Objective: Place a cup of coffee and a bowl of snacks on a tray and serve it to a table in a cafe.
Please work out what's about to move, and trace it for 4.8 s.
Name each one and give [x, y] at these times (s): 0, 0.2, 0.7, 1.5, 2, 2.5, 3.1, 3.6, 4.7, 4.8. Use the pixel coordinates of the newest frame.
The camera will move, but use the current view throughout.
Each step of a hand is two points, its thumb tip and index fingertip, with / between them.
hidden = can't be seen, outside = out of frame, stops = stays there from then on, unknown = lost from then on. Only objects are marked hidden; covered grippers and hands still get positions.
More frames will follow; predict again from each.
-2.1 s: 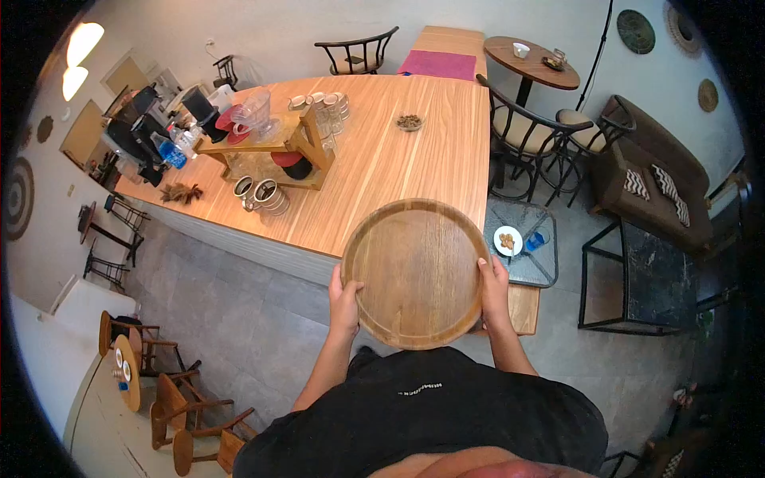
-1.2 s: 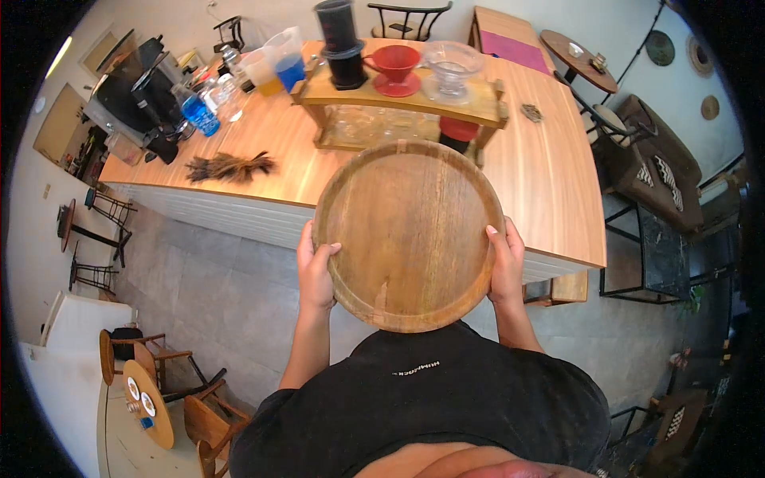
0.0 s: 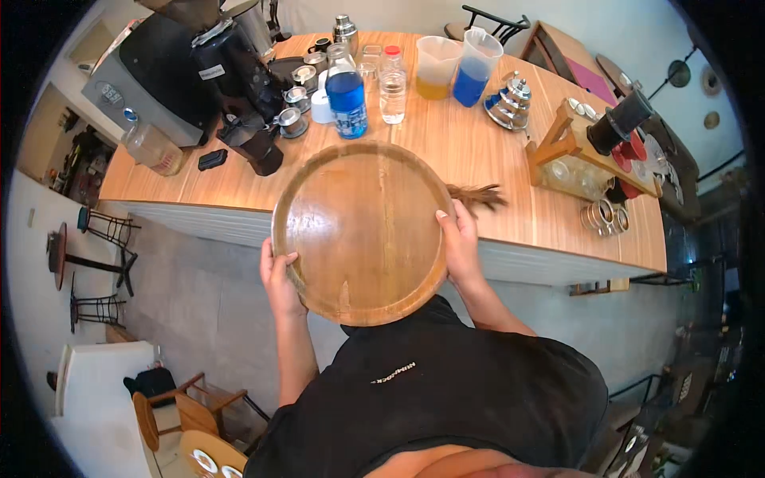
round wooden tray: [362, 233] [287, 237] [183, 216] [117, 210] [107, 195] [108, 184] [114, 177] [115, 175] [113, 164] [114, 163]
left hand: [294, 256]/[288, 234] [244, 256]/[238, 235] [164, 246]/[162, 229] [118, 228]/[120, 216] [109, 204]/[112, 196] [109, 194]/[111, 188] [124, 177]/[129, 170] [126, 166]/[131, 159] [127, 156]/[135, 155] [127, 157]/[134, 156]
right hand: [441, 211]/[434, 201] [379, 214]/[375, 205] [239, 196]/[240, 183] [157, 195]/[164, 184] [142, 185]/[146, 183] [131, 180]/[137, 179] [139, 178]/[143, 175] [135, 189]/[138, 191] [150, 152]/[149, 161] [150, 155]/[148, 163]

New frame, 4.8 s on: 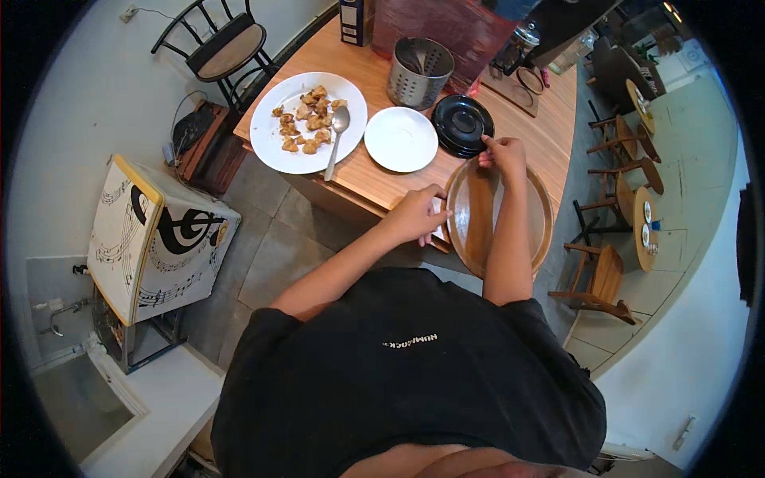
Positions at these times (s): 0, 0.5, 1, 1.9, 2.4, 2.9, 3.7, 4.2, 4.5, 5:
small black saucer: [463, 122] [468, 127] [495, 194] [501, 212] [496, 211] [492, 215] [395, 209] [246, 165] [234, 153] [241, 148]
metal spoon: [337, 136] [337, 136] [337, 136] [337, 136] [337, 136] [337, 136] [337, 136] [338, 132] [346, 130] [355, 125]
left hand: [452, 212]/[446, 199] [454, 217]/[446, 210] [453, 210]/[440, 206] [445, 202]/[430, 201] [441, 198]/[428, 203] [438, 210]/[423, 205] [343, 188]/[370, 183] [223, 157]/[243, 155] [216, 146]/[236, 145] [232, 135]/[248, 142]
right hand: [484, 135]/[486, 150] [485, 142]/[485, 150] [507, 209]/[508, 212] [505, 221]/[505, 227] [504, 220]/[507, 219] [501, 224]/[501, 225] [427, 212]/[428, 206] [339, 164]/[357, 168] [346, 157]/[365, 151] [373, 143]/[380, 150]

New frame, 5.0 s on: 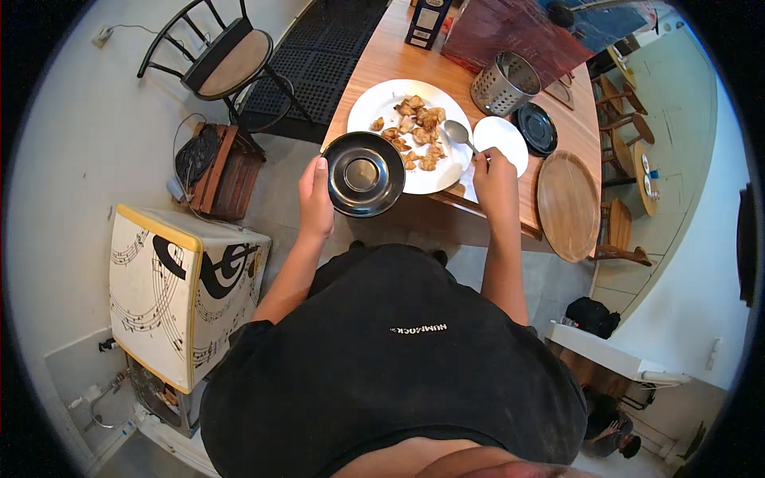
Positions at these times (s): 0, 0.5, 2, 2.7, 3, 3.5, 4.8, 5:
small black saucer: [362, 174] [367, 168] [380, 164] [362, 167] [362, 168] [363, 171] [390, 174] [385, 173]
metal spoon: [464, 139] [452, 160] [471, 138] [457, 135] [450, 138] [461, 109] [435, 159] [455, 139]
fried snack piece: hidden hidden [366, 153] [347, 157] [347, 159] [349, 161] [377, 162] [371, 160]
left hand: [321, 158]/[339, 164] [327, 149]/[347, 149] [340, 142]/[360, 143] [318, 147]/[339, 148] [319, 149]/[338, 151] [321, 152]/[340, 152] [352, 145]/[370, 149] [347, 145]/[365, 148]
right hand: [480, 154]/[482, 159] [472, 164]/[474, 166] [496, 144]/[495, 146] [478, 138]/[479, 141] [471, 141]/[471, 141] [481, 119]/[481, 119] [461, 169]/[460, 169] [480, 156]/[479, 156]

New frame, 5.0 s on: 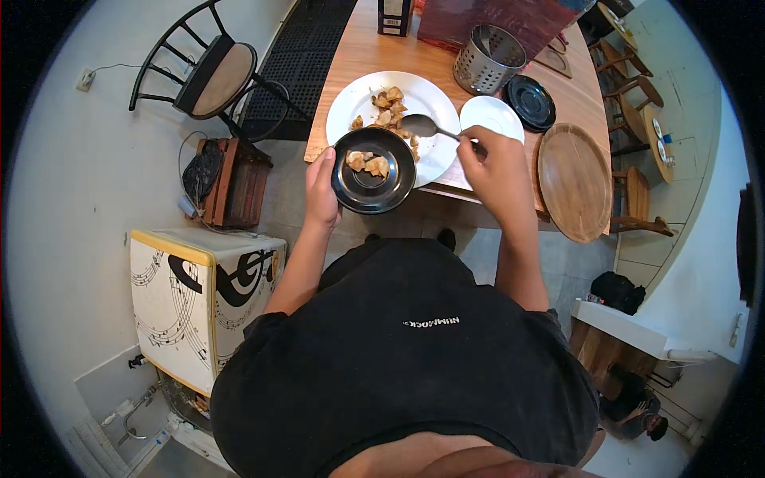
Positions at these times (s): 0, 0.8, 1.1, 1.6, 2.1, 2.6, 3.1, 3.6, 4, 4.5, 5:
small black saucer: [373, 171] [353, 175] [355, 174] [365, 170] [366, 170] [352, 172] [351, 173] [353, 169] [350, 166] [351, 166] [360, 165]
metal spoon: [433, 128] [422, 129] [428, 131] [416, 147] [378, 160] [429, 87] [423, 104] [415, 104] [411, 103] [408, 105] [420, 85]
fried snack piece: [356, 160] [337, 169] [339, 167] [348, 163] [347, 161] [334, 164] [334, 166] [335, 162] [333, 159] [334, 159] [341, 157]
fried snack piece: [377, 166] [357, 171] [360, 169] [369, 165] hidden hidden hidden hidden hidden hidden hidden
fried snack piece: hidden hidden [405, 126] [391, 143] [360, 174] hidden hidden hidden hidden hidden hidden
fried snack piece: hidden hidden hidden hidden hidden hidden hidden hidden hidden [388, 111] [399, 82]
left hand: [329, 149]/[350, 148] [310, 162]/[327, 157] [310, 159]/[331, 156] [321, 155]/[341, 153] [321, 157]/[340, 151] [306, 158]/[326, 158] [307, 162]/[325, 158] [308, 156]/[327, 152] [307, 154]/[326, 151] [307, 153]/[326, 150] [315, 150]/[335, 147]
right hand: [463, 142]/[464, 142] [447, 127]/[450, 127] [459, 130]/[454, 138] [456, 145]/[453, 150] [417, 164]/[419, 159] [460, 94]/[459, 91] [451, 102]/[450, 101] [444, 103]/[438, 109] [439, 98]/[437, 106] [434, 94]/[434, 101] [450, 81]/[446, 88]

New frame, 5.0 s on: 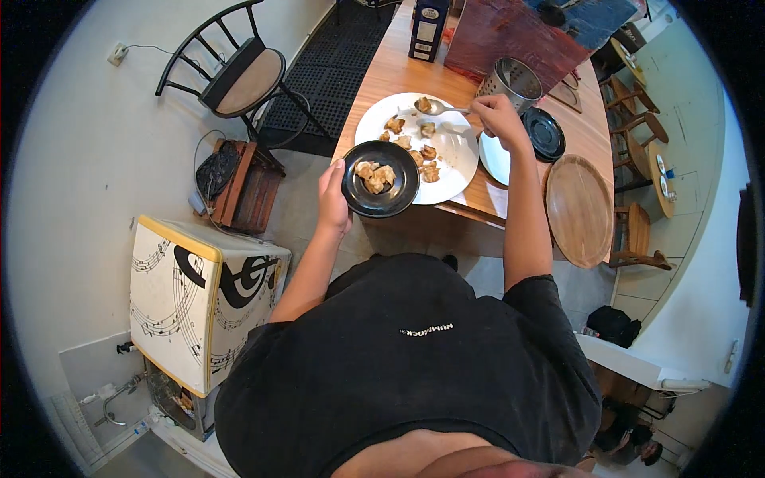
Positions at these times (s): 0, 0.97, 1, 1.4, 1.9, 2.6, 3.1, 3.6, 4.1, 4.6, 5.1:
small black saucer: [380, 179] [398, 182] [398, 182] [391, 181] [395, 193] [428, 176] [434, 172] [435, 172] [432, 175] [435, 174] [449, 177]
metal spoon: [443, 109] [435, 141] [435, 142] [445, 128] [456, 146] [444, 140] stops
small metal fork: hidden hidden hidden hidden hidden hidden hidden hidden hidden [508, 85] [582, 147]
fried snack piece: [363, 170] [383, 170] [383, 170] [375, 171] hidden hidden hidden hidden hidden hidden hidden
fried snack piece: [423, 105] [403, 163] [403, 162] [395, 162] [399, 174] [433, 156] [437, 152] [439, 152] [436, 154] [437, 153] [456, 159]
left hand: [339, 160]/[358, 160] [359, 158]/[377, 158] [360, 158]/[377, 158] [351, 158]/[370, 161] [355, 168]/[374, 167] [389, 155]/[404, 151] [396, 152]/[411, 148] [396, 153]/[412, 149] [392, 154]/[408, 151] [395, 152]/[410, 149] [412, 149]/[428, 148]
right hand: [470, 108]/[465, 115] [466, 157]/[463, 152] [467, 157]/[464, 153] [479, 143]/[476, 142] [474, 167]/[471, 165] [501, 89]/[489, 87] [488, 95]/[476, 91] [490, 81]/[481, 77] [491, 77]/[483, 73] [529, 85]/[520, 84] [575, 146]/[571, 141]

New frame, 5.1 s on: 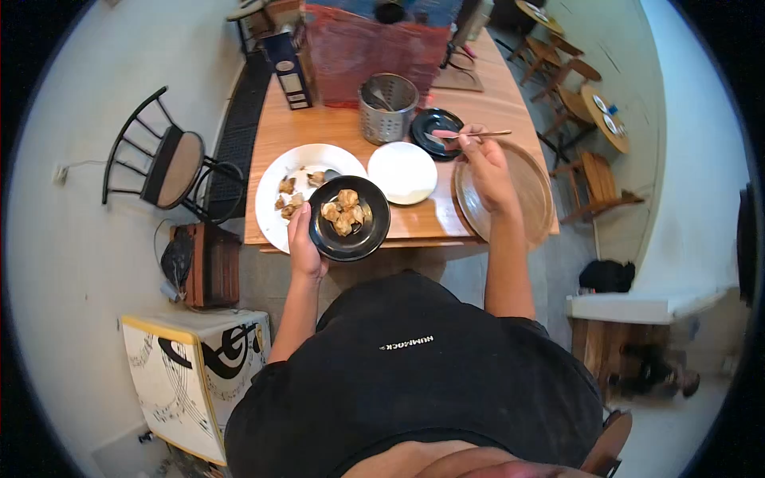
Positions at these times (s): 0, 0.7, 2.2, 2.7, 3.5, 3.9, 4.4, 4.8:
small black saucer: [348, 217] [438, 221] [490, 198] [490, 191] [493, 189] [500, 187] [495, 187] [498, 193]
small metal fork: [469, 134] [512, 199] [512, 200] [504, 197] [507, 195] [506, 193] [504, 195] [506, 202]
fried snack piece: [348, 198] [445, 204] [496, 183] [495, 177] [499, 175] [507, 175] [499, 173] [503, 181]
left hand: [304, 205]/[321, 198] [403, 194]/[414, 194] [470, 174]/[473, 179] [472, 171]/[473, 176] [472, 178]/[467, 171] [459, 182]/[449, 175] [447, 189]/[435, 193] [447, 191]/[435, 192]
right hand: [461, 136]/[457, 132] [512, 223]/[510, 193] [515, 188]/[517, 188] [511, 185]/[508, 189] [514, 183]/[511, 188] [545, 172]/[543, 172] [535, 180]/[536, 183] [537, 190]/[539, 194]

